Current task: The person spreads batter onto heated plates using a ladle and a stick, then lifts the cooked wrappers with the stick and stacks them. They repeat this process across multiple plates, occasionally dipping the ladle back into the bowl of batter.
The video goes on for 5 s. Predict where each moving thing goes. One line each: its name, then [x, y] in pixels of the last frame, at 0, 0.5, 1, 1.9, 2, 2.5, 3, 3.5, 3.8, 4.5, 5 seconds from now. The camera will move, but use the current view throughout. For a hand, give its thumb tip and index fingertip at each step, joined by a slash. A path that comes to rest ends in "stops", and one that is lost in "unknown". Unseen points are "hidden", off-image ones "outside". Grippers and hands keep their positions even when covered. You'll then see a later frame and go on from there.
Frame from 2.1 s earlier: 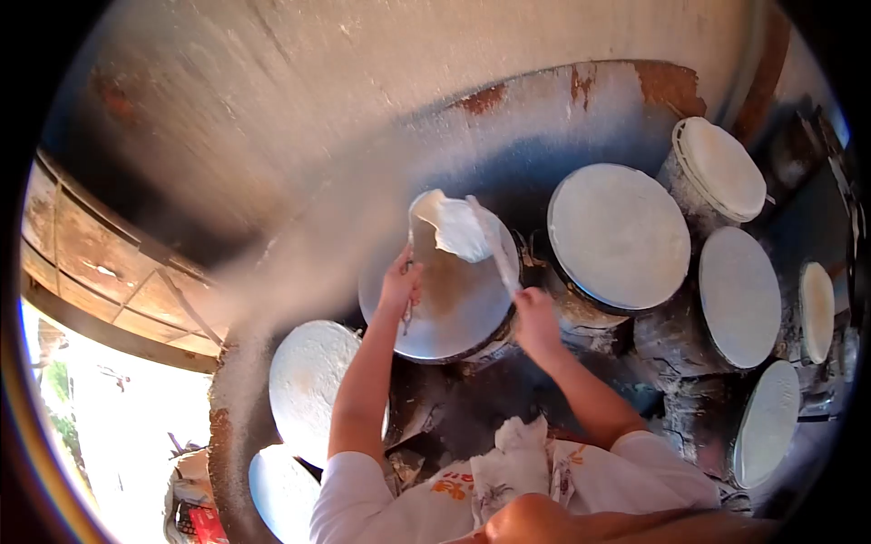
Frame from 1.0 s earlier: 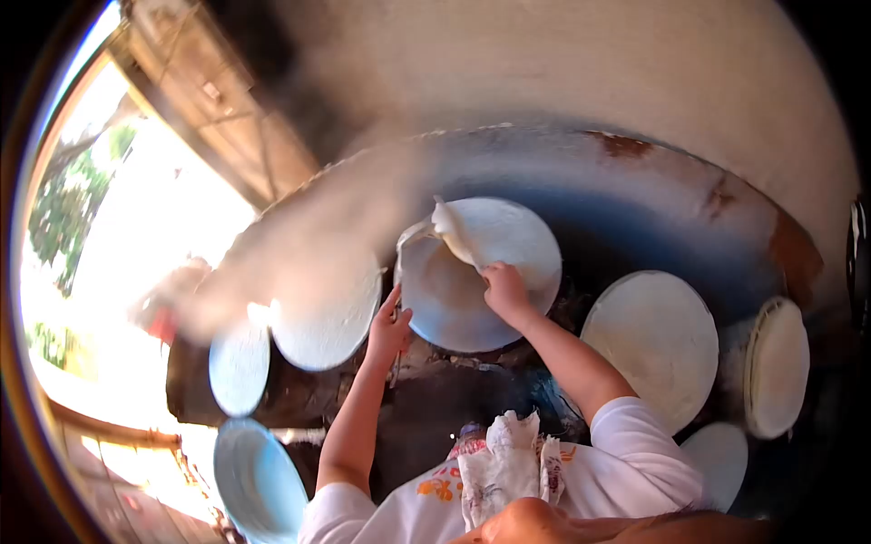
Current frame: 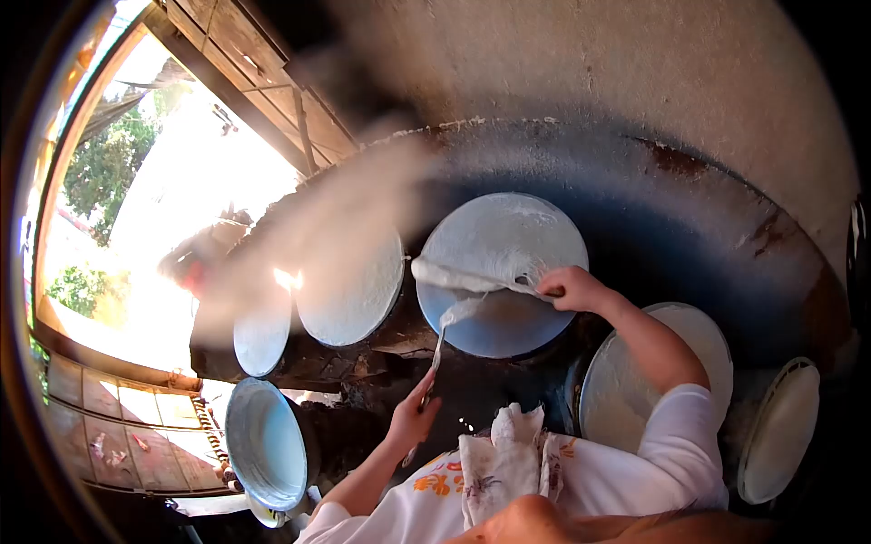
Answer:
metal ladle: [435, 360] [411, 339] [380, 372] [259, 375] [276, 379] [435, 363] [444, 344] [440, 379] [323, 419] [284, 423] [258, 416]
flat wooden spreading stick: [487, 282] [539, 273] [527, 358] [460, 385] [486, 378] [543, 346] [564, 344] [487, 354] [473, 365] [350, 278] [366, 251]
left hand: [440, 406]/[433, 374] [418, 381]/[406, 352] [401, 401]/[395, 362] [303, 382]/[299, 344] [317, 384]/[314, 347] [444, 364]/[453, 327] [459, 315]/[452, 321] [463, 361]/[451, 376] [348, 394]/[338, 413] [286, 415]/[288, 412] [270, 377]/[271, 373]
right hand: [552, 293]/[540, 285] [584, 300]/[575, 288] [534, 400]/[534, 388] [449, 414]/[460, 402] [479, 412]/[488, 399] [539, 394]/[547, 378] [564, 390]/[572, 375] [489, 397]/[493, 383] [489, 408]/[498, 393] [368, 340]/[380, 342] [374, 308]/[386, 311]

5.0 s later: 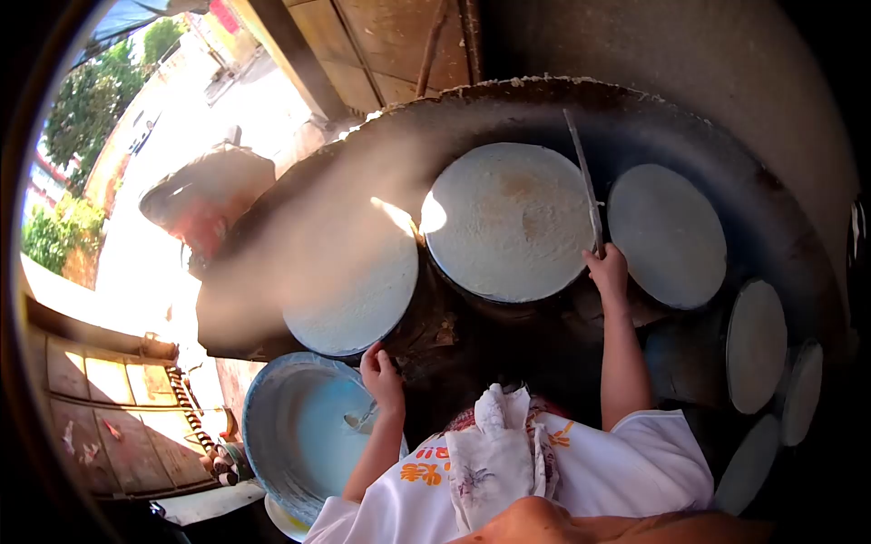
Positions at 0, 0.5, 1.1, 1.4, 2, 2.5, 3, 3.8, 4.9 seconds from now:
flat wooden spreading stick: [587, 186] [631, 299] [637, 232] [634, 158] [782, 282] hidden outside outside hidden
thin round wrapper: [509, 222] [518, 219] [519, 183] [516, 186] [670, 300] outside outside hidden outside
left hand: [386, 354]/[383, 347] [535, 303]/[538, 282] [524, 203]/[518, 202] [548, 233]/[556, 222] [612, 385]/[629, 376] outside outside unknown
right hand: [589, 253]/[599, 258] [664, 355]/[670, 340] [654, 307]/[659, 296] [624, 189]/[617, 208] [728, 374]/[730, 377] outside outside outside outside

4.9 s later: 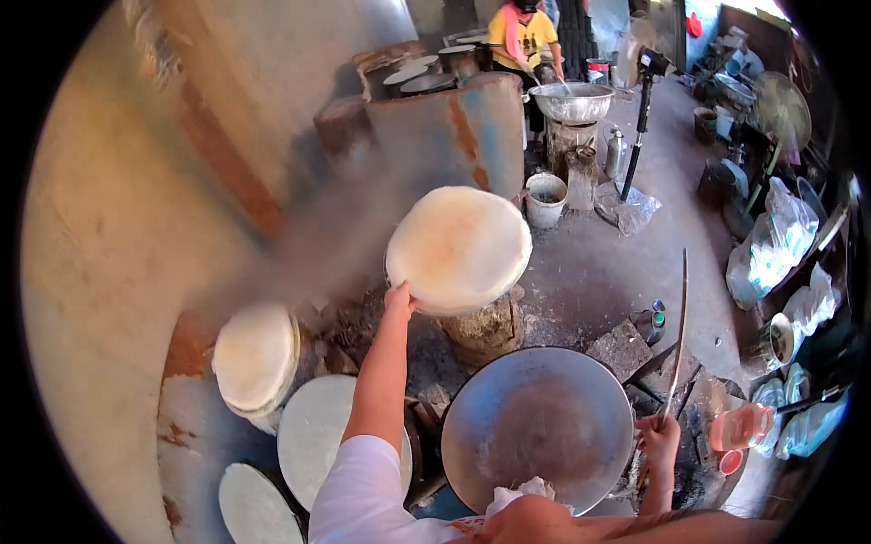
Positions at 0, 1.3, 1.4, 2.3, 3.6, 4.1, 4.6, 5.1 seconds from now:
flat wooden spreading stick: [679, 354] hidden hidden hidden hidden [89, 445] [252, 306] [256, 441]
thin round wrapper: [459, 248] hidden hidden hidden hidden [429, 259] stops
thin round wrapper: hidden hidden hidden hidden hidden [151, 543] [220, 367] [206, 403]

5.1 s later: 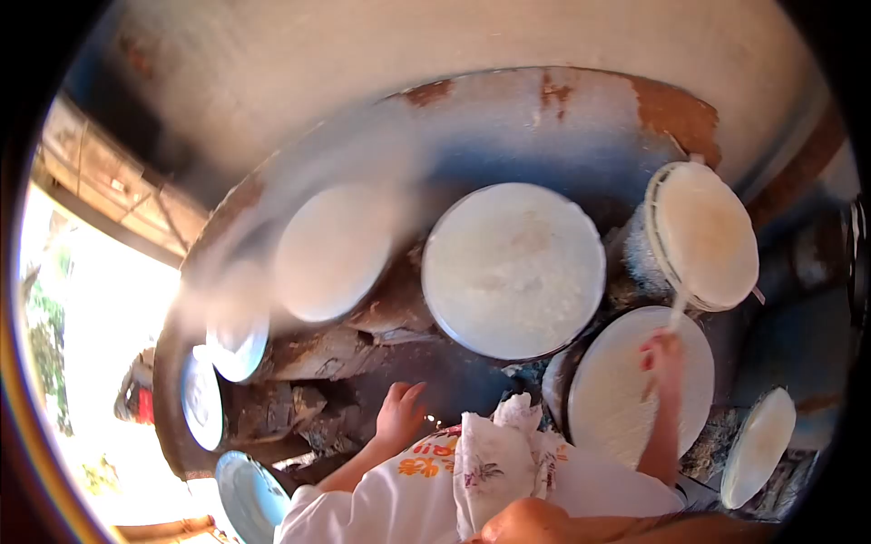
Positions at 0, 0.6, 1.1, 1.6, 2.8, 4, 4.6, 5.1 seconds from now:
metal ladle: hidden [254, 473] [260, 502] [252, 492] [180, 518] [203, 332] [205, 318] [195, 331]
flat wooden spreading stick: [674, 320] [269, 418] [228, 468] [245, 474] [199, 497] [268, 338] [241, 314] [232, 294]
left hand: [420, 412]/[418, 393] [245, 453]/[247, 457] [263, 501]/[264, 500] [258, 494]/[255, 490] [189, 525]/[194, 535] [208, 336]/[206, 339] [207, 311]/[208, 302] [198, 329]/[194, 333]
right hand: [648, 339]/[642, 340] [299, 432]/[294, 425] [236, 466]/[237, 465] [252, 479]/[253, 474] [214, 502]/[213, 498] [276, 370]/[277, 357] [257, 353]/[251, 339] [248, 329]/[245, 320]

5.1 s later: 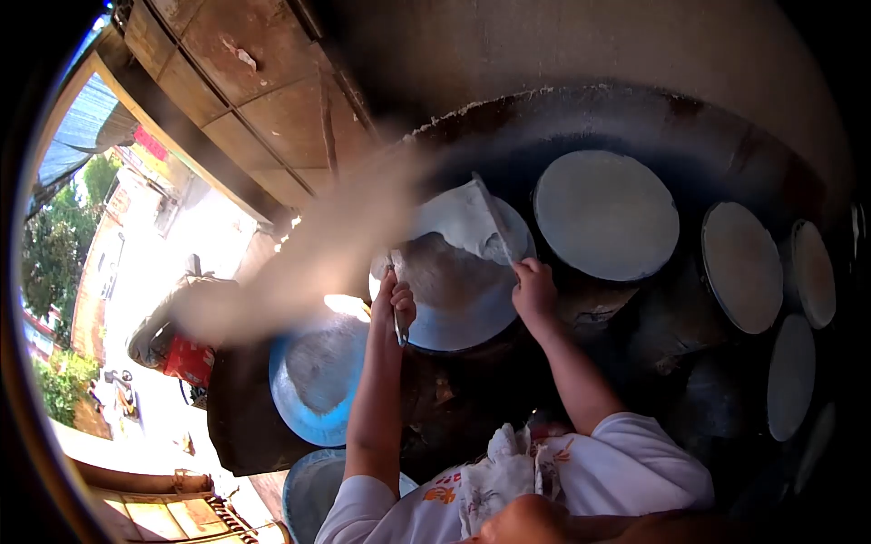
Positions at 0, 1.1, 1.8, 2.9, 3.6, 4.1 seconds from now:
metal ladle: [393, 272] [430, 323] [412, 339] [400, 383] [362, 436] [466, 355]
flat wooden spreading stick: [498, 228] [466, 242] [447, 265] [466, 332] [461, 364] [532, 332]
left hand: [388, 271]/[387, 276] [439, 346]/[476, 375] [419, 357]/[442, 378] [400, 384]/[407, 406] [366, 453]/[357, 421] [462, 366]/[469, 384]
right hand: [514, 281]/[510, 268] [506, 234]/[493, 233] [489, 244]/[475, 248] [509, 360]/[503, 347] [495, 394]/[493, 382] [559, 354]/[548, 345]

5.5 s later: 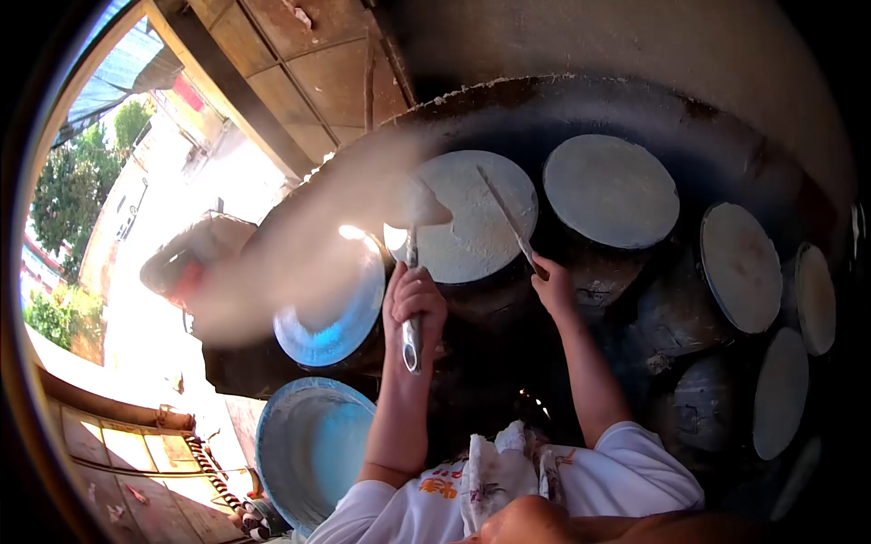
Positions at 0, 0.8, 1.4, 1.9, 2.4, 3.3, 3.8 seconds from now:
metal ladle: [412, 258] [325, 266] [288, 300] [259, 334] [263, 330] [262, 350] [262, 329]
flat wooden spreading stick: [512, 224] [369, 274] [344, 267] [320, 277] [305, 283] [312, 292] [308, 282]
left hand: [401, 261]/[395, 290] [328, 273]/[323, 263] [294, 300]/[287, 289] [259, 335]/[261, 352] [261, 330]/[259, 329] [268, 342]/[253, 344] [264, 338]/[266, 341]
right hand: [524, 280]/[525, 263] [386, 313]/[381, 296] [369, 298]/[361, 290] [358, 293]/[349, 285] [342, 283]/[333, 283] [349, 264]/[339, 268] [353, 264]/[343, 266]

